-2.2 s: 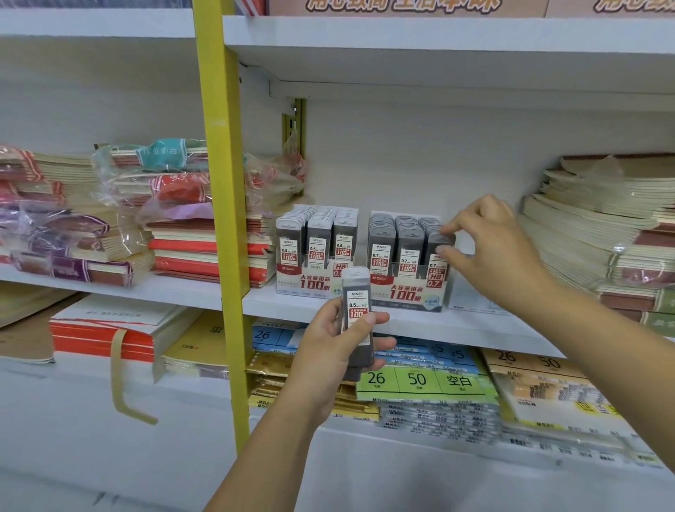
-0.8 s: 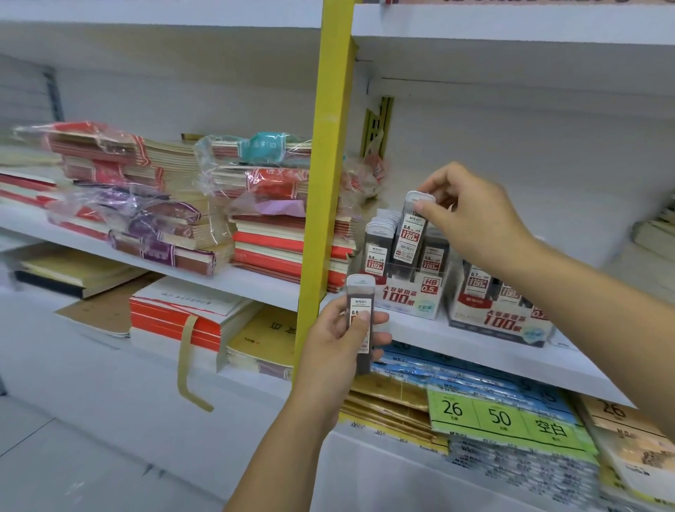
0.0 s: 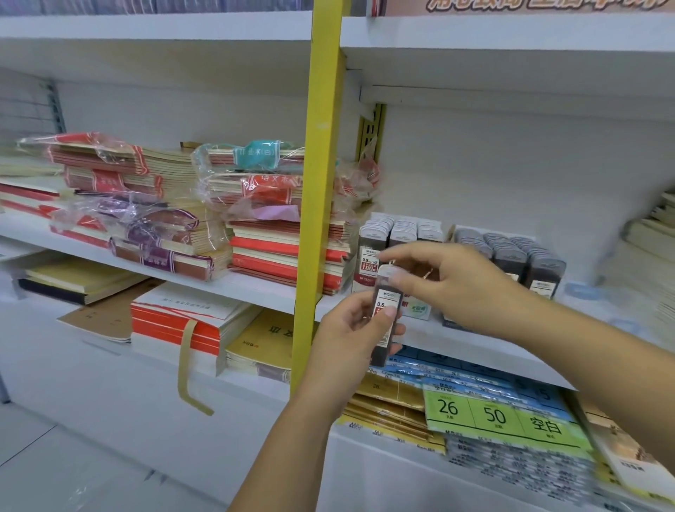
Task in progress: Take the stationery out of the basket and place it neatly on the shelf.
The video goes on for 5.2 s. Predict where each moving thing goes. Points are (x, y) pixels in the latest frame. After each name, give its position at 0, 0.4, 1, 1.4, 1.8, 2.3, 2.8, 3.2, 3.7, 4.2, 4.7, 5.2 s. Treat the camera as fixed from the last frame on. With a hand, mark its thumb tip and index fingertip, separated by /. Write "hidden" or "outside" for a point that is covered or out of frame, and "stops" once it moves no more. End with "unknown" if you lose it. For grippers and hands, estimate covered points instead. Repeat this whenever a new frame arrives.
black 0.5 pencil lead case: (385, 314) (443, 219) (425, 266) stops
black 0.5 pencil lead case: hidden hidden hidden outside outside outside outside outside (521, 434) (482, 395) (431, 326) (437, 317)
black 0.7 pencil lead case: hidden hidden hidden outside outside outside outside outside (605, 477) (577, 404) (546, 255) (511, 285)
left hand: (388, 303)/(397, 294) (394, 312)/(364, 263) (389, 315)/(367, 266) (386, 415)/(388, 379) outside outside outside outside (551, 484)/(536, 427) (502, 402)/(496, 380) (432, 328)/(442, 324) (437, 319)/(446, 310)
right hand: (386, 272)/(371, 259) (458, 183)/(448, 171) (424, 235)/(415, 218) (493, 373)/(482, 366) outside outside outside outside (576, 422)/(578, 393) (571, 364)/(583, 345) (542, 228)/(546, 203) (514, 269)/(505, 244)

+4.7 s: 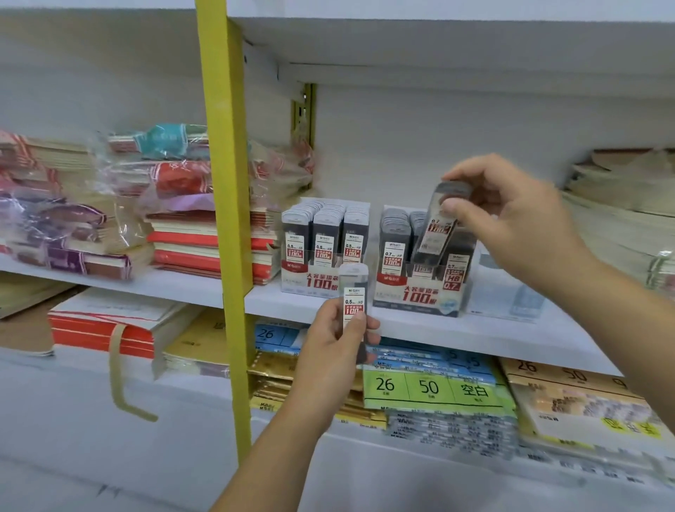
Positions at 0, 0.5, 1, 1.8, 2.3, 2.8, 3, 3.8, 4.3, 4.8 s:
black 0.5 pencil lead case: (354, 307) (359, 298) (365, 279) (351, 249) stops
black 0.7 pencil lead case: (438, 227) (425, 260) stops
left hand: (357, 308)/(367, 304) (361, 299)/(368, 290) (367, 288)/(373, 276) (331, 294)/(305, 246) (329, 327)/(329, 300) outside outside outside outside outside
right hand: (445, 201)/(441, 176) (431, 244)/(423, 221) (366, 252)/(361, 237) (345, 222)/(348, 210) (426, 286)/(409, 272) outside outside outside outside outside

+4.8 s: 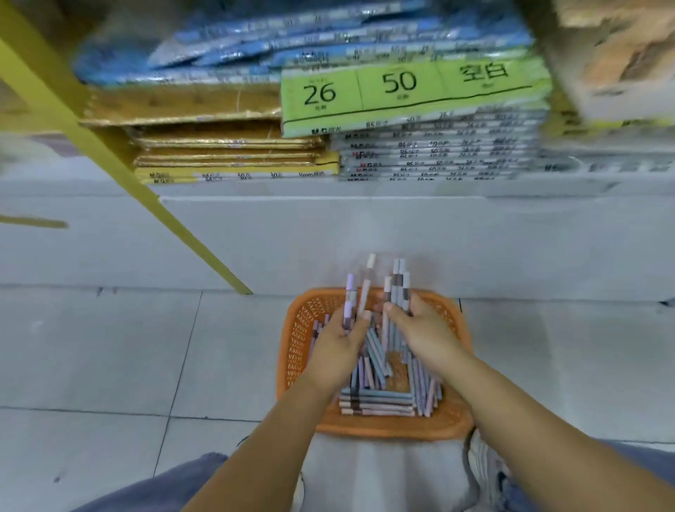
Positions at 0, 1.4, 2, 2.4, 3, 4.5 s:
bunch of pastel lead tubes: (355, 306) outside hidden hidden hidden hidden
gray-blue lead tube: (405, 296) outside hidden outside outside hidden
left hand: (368, 310)/(370, 310) outside unknown

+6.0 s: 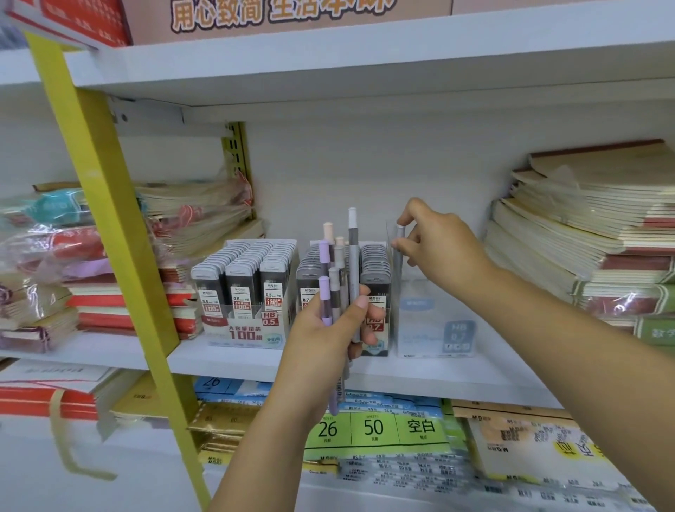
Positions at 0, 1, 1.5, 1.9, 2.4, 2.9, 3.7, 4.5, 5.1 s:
bunch of pastel lead tubes: (336, 311) (330, 316) (330, 318) (328, 328) (339, 338) (368, 285) (369, 278) (360, 287) (353, 290)
gray-blue lead tube: (354, 269) (413, 245) (403, 254) stops
pale pink lead tube: hidden hidden hidden hidden (359, 310) (444, 242) (418, 244) (410, 253) (410, 253)
gray lead tube: hidden hidden hidden hidden hidden hidden hidden (382, 265) (420, 237)
pale pink lead tube: (330, 259) (333, 263) (335, 267) (330, 272) (343, 282) (386, 235) (384, 240) (375, 245) (373, 244)
purple lead tube: (325, 262) (323, 265) (324, 266) (322, 276) (332, 286) (370, 250) (370, 250) (363, 259) (357, 252)
left hand: (360, 296)/(368, 292) (356, 299)/(366, 296) (356, 300)/(366, 300) (356, 312)/(367, 307) (361, 322)/(367, 334) (400, 266)/(408, 270) (392, 278)/(405, 282) (387, 275)/(391, 289) (378, 277)/(387, 279)
right hand: (391, 238)/(402, 225) (411, 229)/(415, 209) (397, 242)/(407, 222) (448, 242)/(440, 233) (447, 325)/(442, 300) (467, 203)/(472, 186) (415, 220)/(423, 212) (407, 212)/(397, 214) (445, 190)/(452, 182)

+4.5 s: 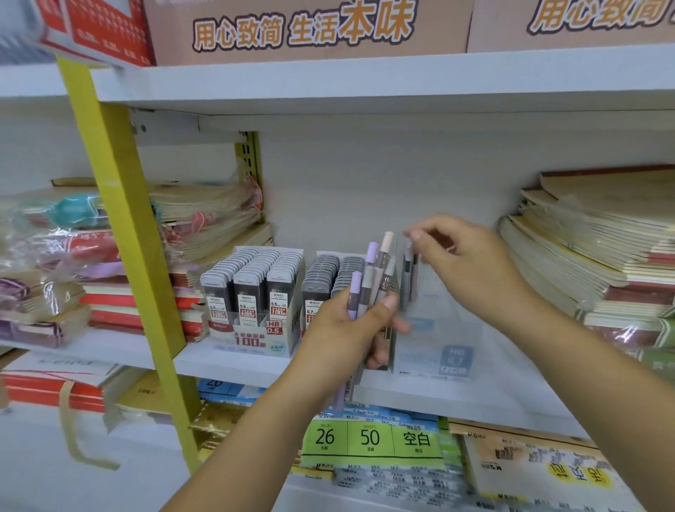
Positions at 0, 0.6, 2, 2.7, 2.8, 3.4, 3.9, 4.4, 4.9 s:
gray lead tube: (386, 283) (425, 258) (427, 273) stops
pale pink lead tube: (381, 266) (378, 265) (382, 272) (460, 225) (438, 248) (422, 268) (417, 271) stops
purple lead tube: (368, 277) (363, 270) (366, 279) (363, 274) (364, 275) (371, 275) (373, 271) (473, 224) (441, 266)
gray lead tube: hidden hidden hidden hidden hidden hidden (373, 312) (376, 284) (389, 292)
purple lead tube: hidden hidden hidden (349, 306) (348, 304) (358, 310) (359, 304) (354, 301) (368, 308)
left hand: (391, 295)/(394, 308) (382, 296)/(391, 298) (380, 297)/(386, 295) (381, 292)/(390, 295) (382, 293)/(387, 303) (385, 304)/(398, 299) (385, 294)/(398, 286) (380, 292)/(398, 290) (389, 304)/(406, 296)
right hand: (414, 233)/(404, 233) (452, 214)/(460, 207) (424, 250)/(433, 243) (467, 195)/(476, 183) (437, 232)/(443, 219) (419, 254)/(429, 236) (418, 235)/(411, 223) (494, 182)/(503, 178) (441, 246)/(443, 238)

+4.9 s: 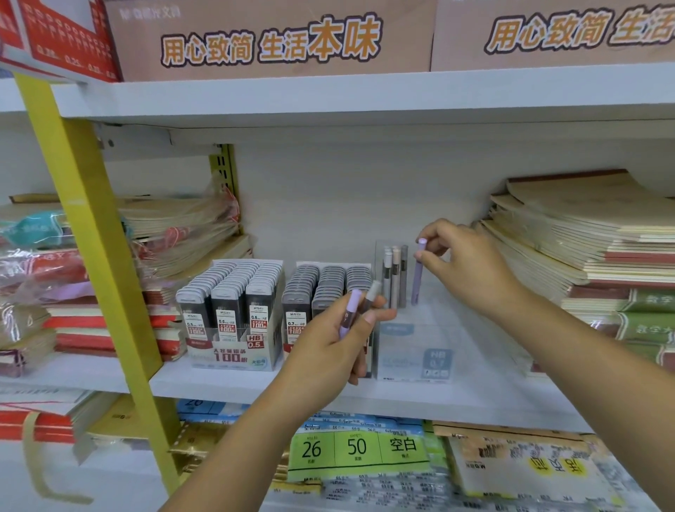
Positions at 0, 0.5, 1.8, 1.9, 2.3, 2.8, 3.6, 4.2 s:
purple lead tube: (419, 271) (416, 272) (413, 284) stops
gray lead tube: (368, 301) (369, 303) (416, 266) (411, 270) (409, 271) (403, 281) stops
purple lead tube: (349, 317) (350, 318) (351, 304) (355, 302) (358, 306) (362, 301) (423, 273) (415, 280)
left hand: (370, 311)/(385, 303) (368, 314)/(382, 306) (357, 307)/(363, 330) (356, 304)/(372, 315) (360, 308)/(375, 311) (361, 309)/(374, 304) (390, 338)/(387, 304) (383, 338)/(385, 315)
right hand: (417, 252)/(419, 245) (416, 249)/(417, 240) (419, 236)/(419, 237) (411, 242)/(410, 242) (409, 242)/(407, 243) (411, 254)/(412, 239) (423, 251)/(421, 249) (415, 258)/(416, 250)

